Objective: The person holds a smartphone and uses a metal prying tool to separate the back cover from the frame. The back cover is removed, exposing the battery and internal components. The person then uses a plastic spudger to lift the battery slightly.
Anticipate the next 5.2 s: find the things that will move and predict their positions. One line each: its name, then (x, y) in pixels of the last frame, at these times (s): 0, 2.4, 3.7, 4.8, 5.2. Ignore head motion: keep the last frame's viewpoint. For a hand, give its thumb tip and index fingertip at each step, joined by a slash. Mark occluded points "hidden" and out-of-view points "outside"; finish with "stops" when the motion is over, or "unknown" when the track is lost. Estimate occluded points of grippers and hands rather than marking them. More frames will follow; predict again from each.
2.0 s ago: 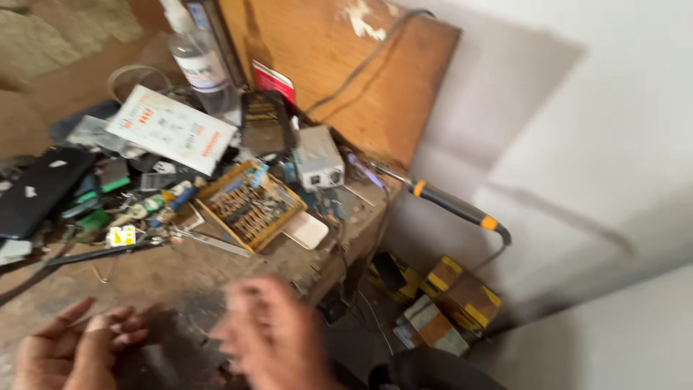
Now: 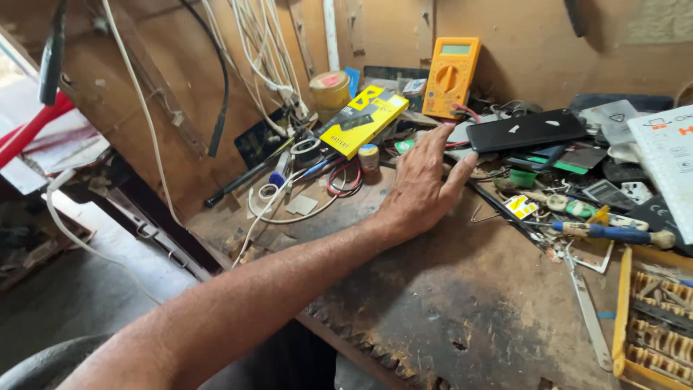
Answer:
black smartphone with silver edge: hidden hidden (206, 25) (157, 32) (164, 50)
left hand: (471, 163)/(449, 123) outside (195, 3)/outside (159, 5)/(178, 8) (160, 23)/(189, 24)
right hand: (629, 349)/(651, 320) (114, 62)/(205, 32) (218, 24)/(235, 26) outside outside

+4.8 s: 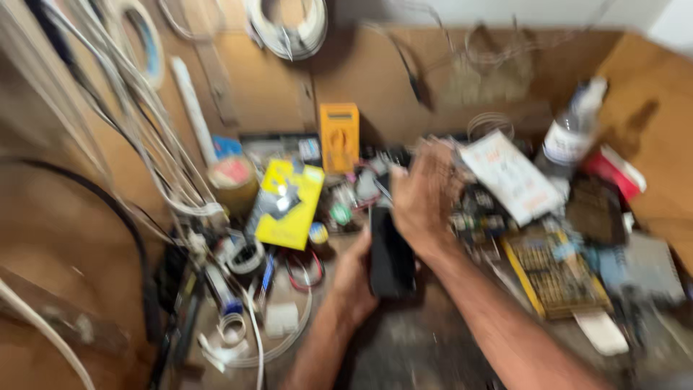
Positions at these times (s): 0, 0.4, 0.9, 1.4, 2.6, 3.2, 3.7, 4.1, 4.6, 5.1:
black smartphone with silver edge: (391, 252) (398, 264) (386, 263) (392, 264) (386, 259) (381, 251) (395, 251) (394, 244) (404, 248) (416, 241)
left hand: (366, 224)/(401, 225) (375, 240)/(399, 231) (353, 230)/(382, 223) (365, 227)/(396, 219) (351, 227)/(392, 224) (365, 225)/(383, 235) (368, 227)/(386, 225) (366, 224)/(379, 219) (371, 226)/(383, 211) (414, 242)/(387, 198)
right hand: (395, 172)/(428, 145) (393, 182)/(426, 161) (402, 221)/(429, 186) (383, 192)/(411, 160) (445, 232)/(469, 210) (436, 238)/(446, 225) (439, 241)/(438, 237) (424, 268)/(423, 257) (433, 257)/(426, 243) (448, 247)/(428, 243)

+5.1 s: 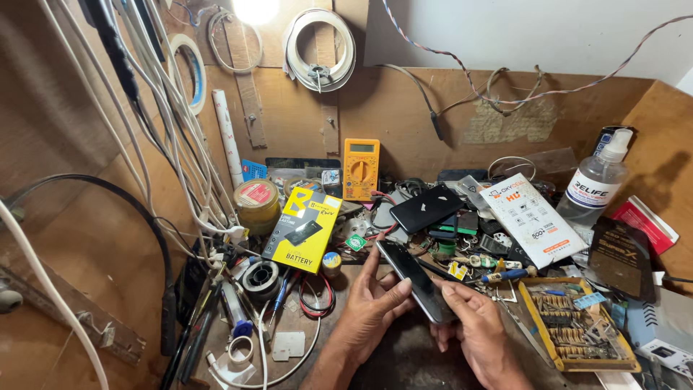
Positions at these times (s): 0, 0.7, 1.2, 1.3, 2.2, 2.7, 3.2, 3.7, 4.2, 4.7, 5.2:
black smartphone with silver edge: (414, 282) (400, 276) (391, 277) (393, 281) (369, 281) (378, 283) (377, 291) (378, 296) (377, 291) (377, 285) (383, 269)
thin metal pin tool: (430, 295) (430, 295) (430, 295) (430, 295) (430, 295) (430, 295) (456, 325) (440, 320) (428, 307) (425, 306) (413, 284)
left hand: (408, 285)/(387, 234) (400, 278)/(370, 240) (404, 281)/(357, 236) (402, 282)/(356, 240) (368, 285)/(379, 277) (383, 295)/(379, 268) (378, 299)/(379, 279) (385, 287)/(387, 282) (377, 279)/(382, 271) (377, 272)/(383, 262) (378, 254)/(387, 247)
right hand: (448, 291)/(428, 284) (441, 291)/(426, 294) (425, 305)/(424, 291) (413, 310)/(420, 290) (490, 312)/(490, 302) (432, 296)/(442, 301) (461, 317)/(468, 318) (441, 316)/(458, 323) (434, 314)/(430, 297) (436, 302)/(432, 291) (426, 278)/(424, 259)

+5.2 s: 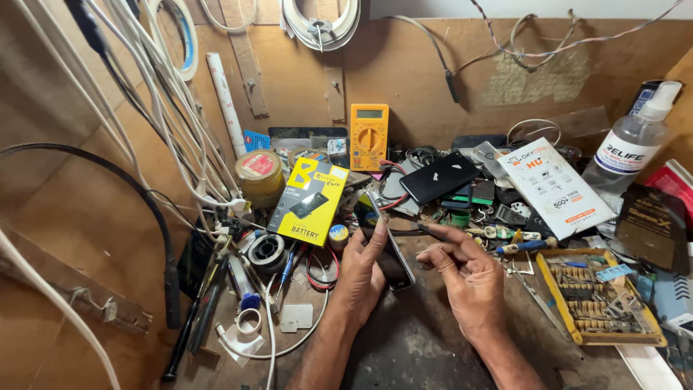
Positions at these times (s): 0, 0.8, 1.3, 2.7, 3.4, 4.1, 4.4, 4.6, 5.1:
black smartphone with silver edge: (384, 241) (395, 238) stops
thin metal pin tool: (417, 256) (422, 256) (424, 257) (428, 257) (433, 258) (423, 254) (422, 253) (426, 256) (426, 258)
left hand: (379, 224)/(389, 217) (403, 230)/(399, 222) (403, 229)/(400, 221) (414, 232)/(401, 227) (405, 235)/(402, 227) (400, 226)/(407, 221) stops
right hand: (432, 249)/(431, 229) (438, 259)/(439, 251) (437, 261)/(440, 252) (436, 262)/(443, 256) (448, 261)/(451, 253) (437, 258)/(440, 248) (437, 258)/(439, 249) (440, 260)/(442, 250) (439, 263)/(442, 253)

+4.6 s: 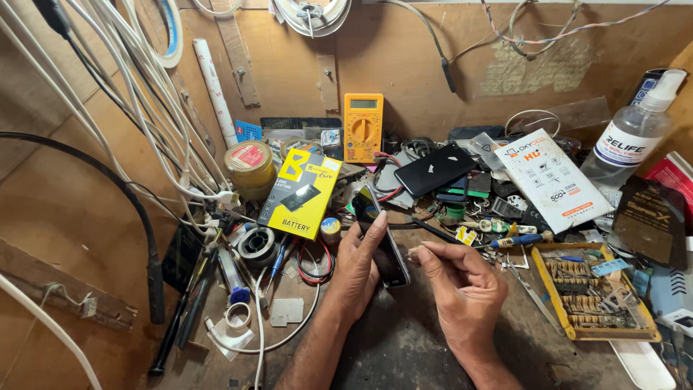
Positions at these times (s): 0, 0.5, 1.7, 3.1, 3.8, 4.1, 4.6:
black smartphone with silver edge: (380, 236) (381, 235) (384, 239) (401, 219) (416, 203) (413, 199) (408, 211)
thin metal pin tool: (407, 251) (407, 254) (406, 249) (425, 230) (434, 218) (437, 214) (432, 220)
left hand: (379, 217)/(388, 215) (379, 218)/(390, 212) (389, 225)/(392, 222) (420, 213)/(400, 206) (435, 197)/(416, 179) (433, 201)/(407, 186) (426, 209)/(407, 194)
right hand: (424, 255)/(427, 245) (424, 259)/(426, 248) (418, 254)/(424, 245) (437, 229)/(442, 226) (447, 207)/(452, 211) (445, 214)/(448, 215) (437, 223)/(439, 223)

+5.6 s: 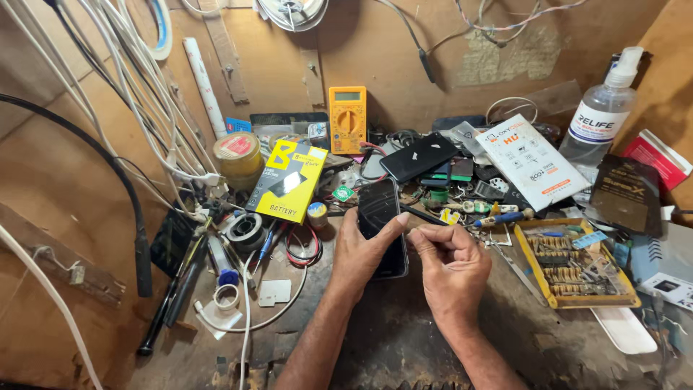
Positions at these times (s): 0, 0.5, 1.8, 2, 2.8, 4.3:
thin metal pin tool: (407, 234) (433, 235) hidden hidden hidden hidden
left hand: (404, 220)/(380, 213) (398, 215)/(370, 206) (411, 222)/(374, 201) (415, 226)/(375, 207) (414, 229)/(376, 209) (406, 217)/(361, 196)
right hand: (415, 234)/(421, 234) (442, 232)/(446, 232) (417, 253)/(422, 253) (416, 257)/(423, 256) (411, 259)/(424, 265) (414, 239)/(418, 252)

